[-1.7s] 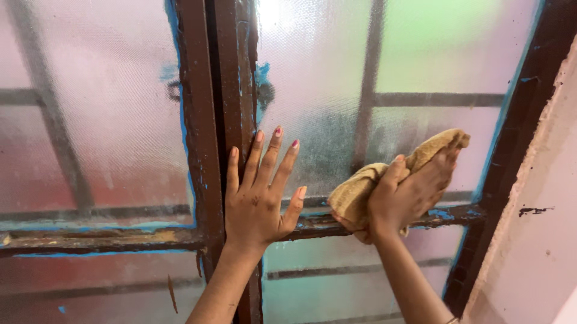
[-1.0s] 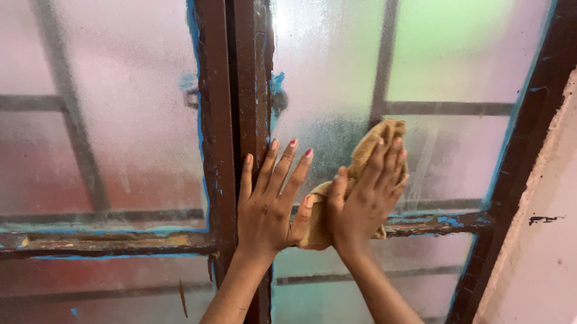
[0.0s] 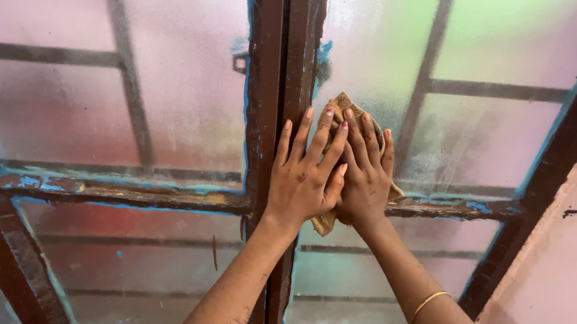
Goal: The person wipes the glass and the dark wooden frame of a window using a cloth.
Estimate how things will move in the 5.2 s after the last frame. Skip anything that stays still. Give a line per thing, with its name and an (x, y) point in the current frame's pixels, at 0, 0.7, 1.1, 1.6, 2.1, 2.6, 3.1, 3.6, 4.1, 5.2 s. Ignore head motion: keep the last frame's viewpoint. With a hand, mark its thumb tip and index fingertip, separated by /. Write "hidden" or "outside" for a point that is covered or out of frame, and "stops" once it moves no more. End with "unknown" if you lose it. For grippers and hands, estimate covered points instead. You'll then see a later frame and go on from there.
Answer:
tan cleaning cloth: (350, 162) (342, 168) (308, 197) (300, 203) (319, 126) (337, 54) outside outside outside outside
left hand: (343, 164)/(346, 126) (264, 126)/(277, 88) (248, 121)/(258, 82) (228, 114)/(232, 74) (235, 115)/(242, 75) (236, 25)/outside outside outside outside outside
right hand: (328, 163)/(339, 122) (334, 162)/(328, 130) (282, 205)/(258, 181) (256, 219)/(248, 184) (277, 128)/(260, 94) (284, 58)/(270, 3) outside outside outside outside

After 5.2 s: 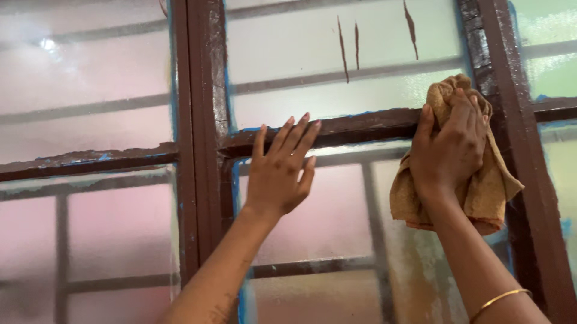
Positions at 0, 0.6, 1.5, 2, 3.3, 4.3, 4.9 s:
tan cleaning cloth: (453, 160) (282, 180) (254, 175) (237, 178) (219, 252) outside outside
left hand: (311, 159)/(317, 123) (231, 156)/(222, 122) (189, 155)/(169, 129) (175, 165)/(170, 138) (178, 230)/(169, 192) (178, 320)/(168, 277) outside/(169, 298)
right hand: (429, 110)/(454, 99) (241, 148)/(252, 135) (207, 157)/(198, 133) (181, 166)/(180, 147) (186, 232)/(186, 214) outside/(188, 300) outside

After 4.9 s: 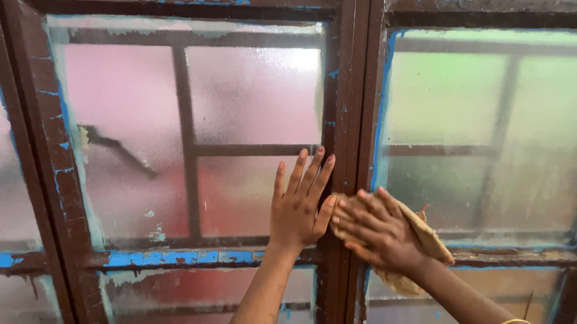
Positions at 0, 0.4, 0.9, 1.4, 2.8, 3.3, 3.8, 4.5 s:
tan cleaning cloth: (392, 241) (393, 244) (401, 257) (413, 253) (532, 257) (560, 262) (570, 269) (443, 290)
left hand: (331, 195)/(330, 158) (343, 234)/(359, 202) (350, 235)/(358, 204) (367, 225)/(373, 197) (483, 229)/(513, 193) (542, 231)/(574, 198) (438, 238)/(469, 214) (396, 254)/(407, 229)
right hand: (348, 238)/(337, 214) (354, 275)/(334, 260) (364, 265)/(344, 227) (383, 265)/(363, 237) (497, 269)/(487, 243) (531, 268)/(536, 240) (558, 260)/outside (430, 277)/(474, 270)

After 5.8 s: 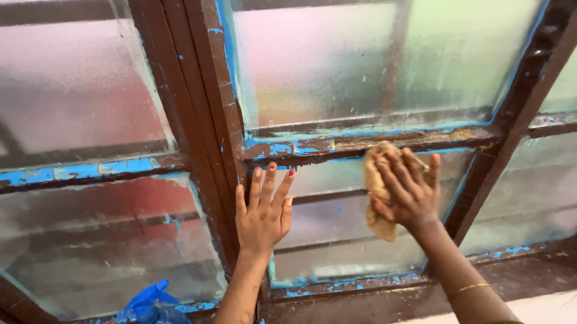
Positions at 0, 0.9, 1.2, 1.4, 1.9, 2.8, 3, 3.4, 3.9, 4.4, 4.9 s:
tan cleaning cloth: (390, 187) (332, 196) (286, 199) (282, 205) (298, 232) (441, 192) (438, 202) (385, 213) (382, 209) (407, 212) (315, 218)
left hand: (288, 194)/(290, 170) (296, 212)/(297, 186) (297, 220)/(295, 191) (292, 224)/(292, 194) (292, 224)/(284, 190) (309, 210)/(312, 188) (307, 209)/(311, 187) (308, 210)/(312, 187) (309, 210)/(313, 188) (308, 210)/(312, 187) (289, 226)/(282, 197)
right hand: (373, 191)/(382, 158) (320, 193)/(348, 169) (274, 198)/(277, 172) (271, 209)/(268, 184) (276, 243)/(266, 213) (423, 191)/(459, 165) (425, 198)/(462, 178) (370, 209)/(401, 189) (364, 214)/(383, 184) (390, 208)/(428, 192) (296, 226)/(300, 197)

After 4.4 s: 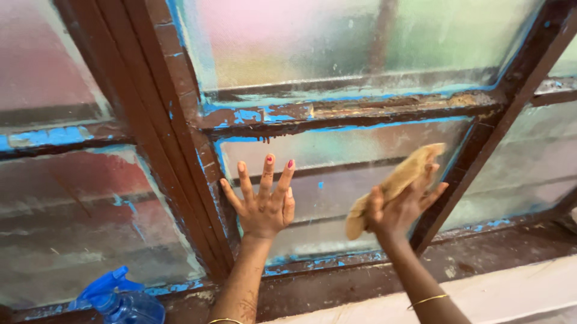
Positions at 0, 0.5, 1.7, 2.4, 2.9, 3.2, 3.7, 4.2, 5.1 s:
tan cleaning cloth: (395, 189) (293, 196) (322, 248) (350, 234) (407, 209) (427, 169) (397, 153) (331, 118) (294, 21)
left hand: (286, 187)/(291, 162) (264, 206)/(256, 174) (276, 251)/(281, 213) (340, 215)/(352, 188) (349, 211)/(355, 183) (366, 196)/(368, 168) (332, 135)/(333, 96) (253, 81)/(245, 25) outside
right hand: (377, 184)/(418, 167) (272, 206)/(276, 174) (329, 268)/(299, 270) (353, 246)/(326, 247) (403, 220)/(372, 215) (400, 176)/(418, 146) (377, 145)/(426, 116) (291, 113)/(301, 58) (234, 32)/outside

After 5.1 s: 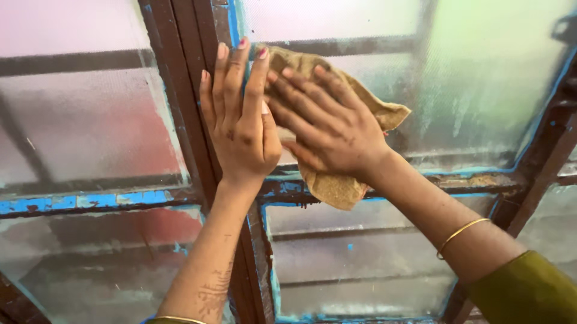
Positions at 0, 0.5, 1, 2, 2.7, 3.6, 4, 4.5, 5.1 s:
tan cleaning cloth: (332, 124) (348, 37) outside outside outside outside outside outside outside
left hand: (257, 100)/(261, 53) outside outside outside outside outside outside outside outside
right hand: (287, 130)/(270, 88) (287, 65)/(262, 15) outside outside outside outside outside outside outside

